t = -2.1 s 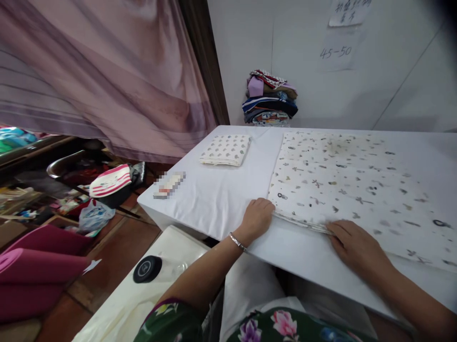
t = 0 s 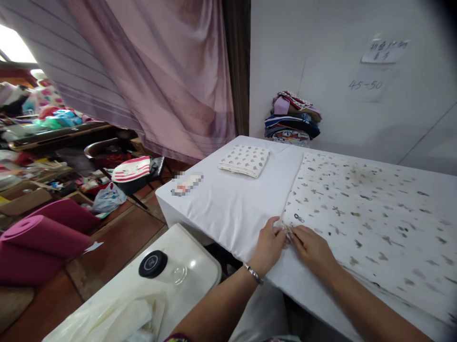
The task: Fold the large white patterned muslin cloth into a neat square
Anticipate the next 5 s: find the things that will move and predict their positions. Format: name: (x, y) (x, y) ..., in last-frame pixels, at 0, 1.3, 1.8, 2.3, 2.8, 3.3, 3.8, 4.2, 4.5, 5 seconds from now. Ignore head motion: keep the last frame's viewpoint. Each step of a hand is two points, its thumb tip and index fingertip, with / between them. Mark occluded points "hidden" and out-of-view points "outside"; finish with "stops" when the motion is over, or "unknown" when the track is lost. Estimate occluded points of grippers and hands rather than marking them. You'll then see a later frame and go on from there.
large white patterned muslin cloth: (371, 209) (358, 203) (354, 203) (354, 203) (353, 202) (349, 201) (347, 202) (348, 203) (348, 203) (352, 205)
left hand: (286, 229)/(282, 218) (296, 240)/(300, 221) (300, 244)/(305, 226) (282, 237)/(282, 224) (282, 237)/(283, 230) (283, 238)/(285, 229) (282, 237)/(283, 227) (282, 237)/(284, 227) (279, 235)/(281, 222) (274, 237)/(275, 230)
right hand: (292, 234)/(290, 239) (297, 197)/(294, 195) (295, 189)/(300, 196) (298, 190)/(294, 189) (297, 189)/(293, 192) (298, 192)/(295, 195) (298, 194)/(293, 193) (300, 193)/(295, 194) (296, 192)/(294, 193) (293, 192)/(288, 192)

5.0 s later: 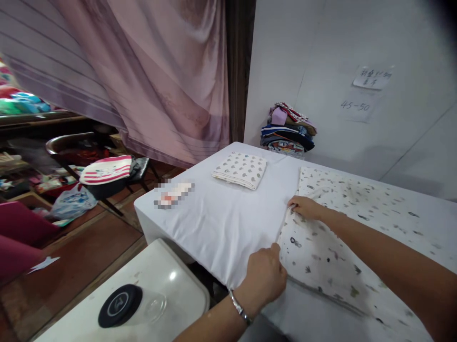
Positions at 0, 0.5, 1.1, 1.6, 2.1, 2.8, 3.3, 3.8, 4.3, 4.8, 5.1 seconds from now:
large white patterned muslin cloth: (361, 230) (366, 225) (354, 220) (349, 217) stops
left hand: (278, 266)/(278, 256) (286, 216)/(279, 213) (289, 212)/(289, 210) (290, 214)/(292, 210) (291, 214)/(292, 209) (291, 214)/(293, 209) (291, 215)/(293, 210) (291, 215)/(293, 210) (292, 214)/(293, 210) (291, 214)/(292, 209) (290, 210)/(291, 204)
right hand: (294, 209)/(288, 208) (294, 209)/(285, 204) (296, 208)/(287, 204) (301, 186)/(298, 189) (305, 190)/(301, 193) (303, 190)/(300, 191) (305, 187)/(305, 191) (301, 190)/(299, 192) (302, 188)/(303, 191) (301, 190)/(298, 193) (299, 186)/(299, 188)

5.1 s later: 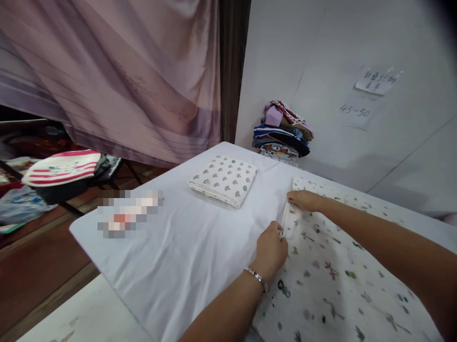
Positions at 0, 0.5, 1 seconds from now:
right hand: (292, 204)/(291, 206) (281, 202)/(276, 202) (325, 216)/(327, 211)

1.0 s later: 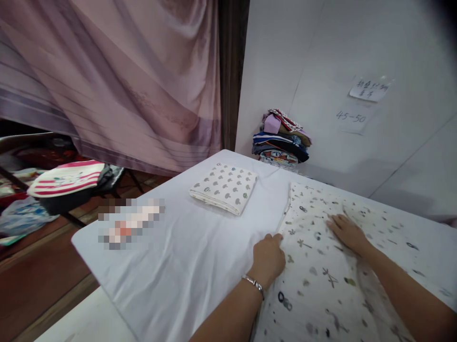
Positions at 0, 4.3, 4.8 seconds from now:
large white patterned muslin cloth: (350, 258) (382, 298) (389, 308)
left hand: (278, 251)/(282, 240) (276, 280)/(264, 264) (268, 305)/(263, 281)

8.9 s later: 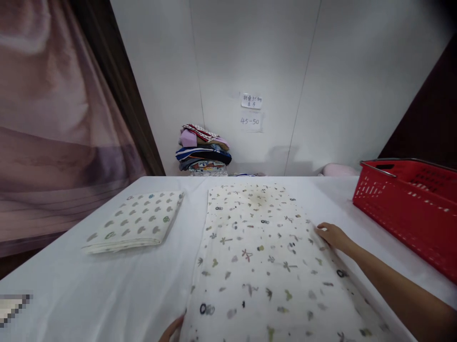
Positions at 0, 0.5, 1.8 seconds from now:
right hand: (316, 228)/(317, 230) (336, 257)/(337, 259) (319, 232)/(319, 234)

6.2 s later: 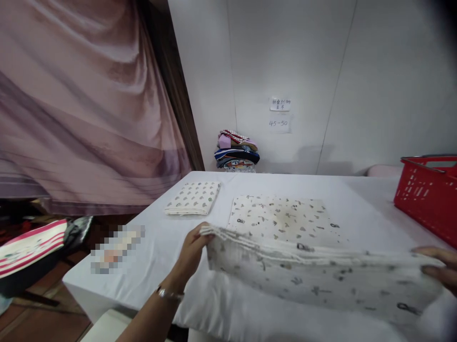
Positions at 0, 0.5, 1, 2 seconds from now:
large white patterned muslin cloth: (296, 256) (289, 234) (287, 228) (284, 226)
left hand: (212, 234)/(214, 235) (238, 197)/(239, 198) stops

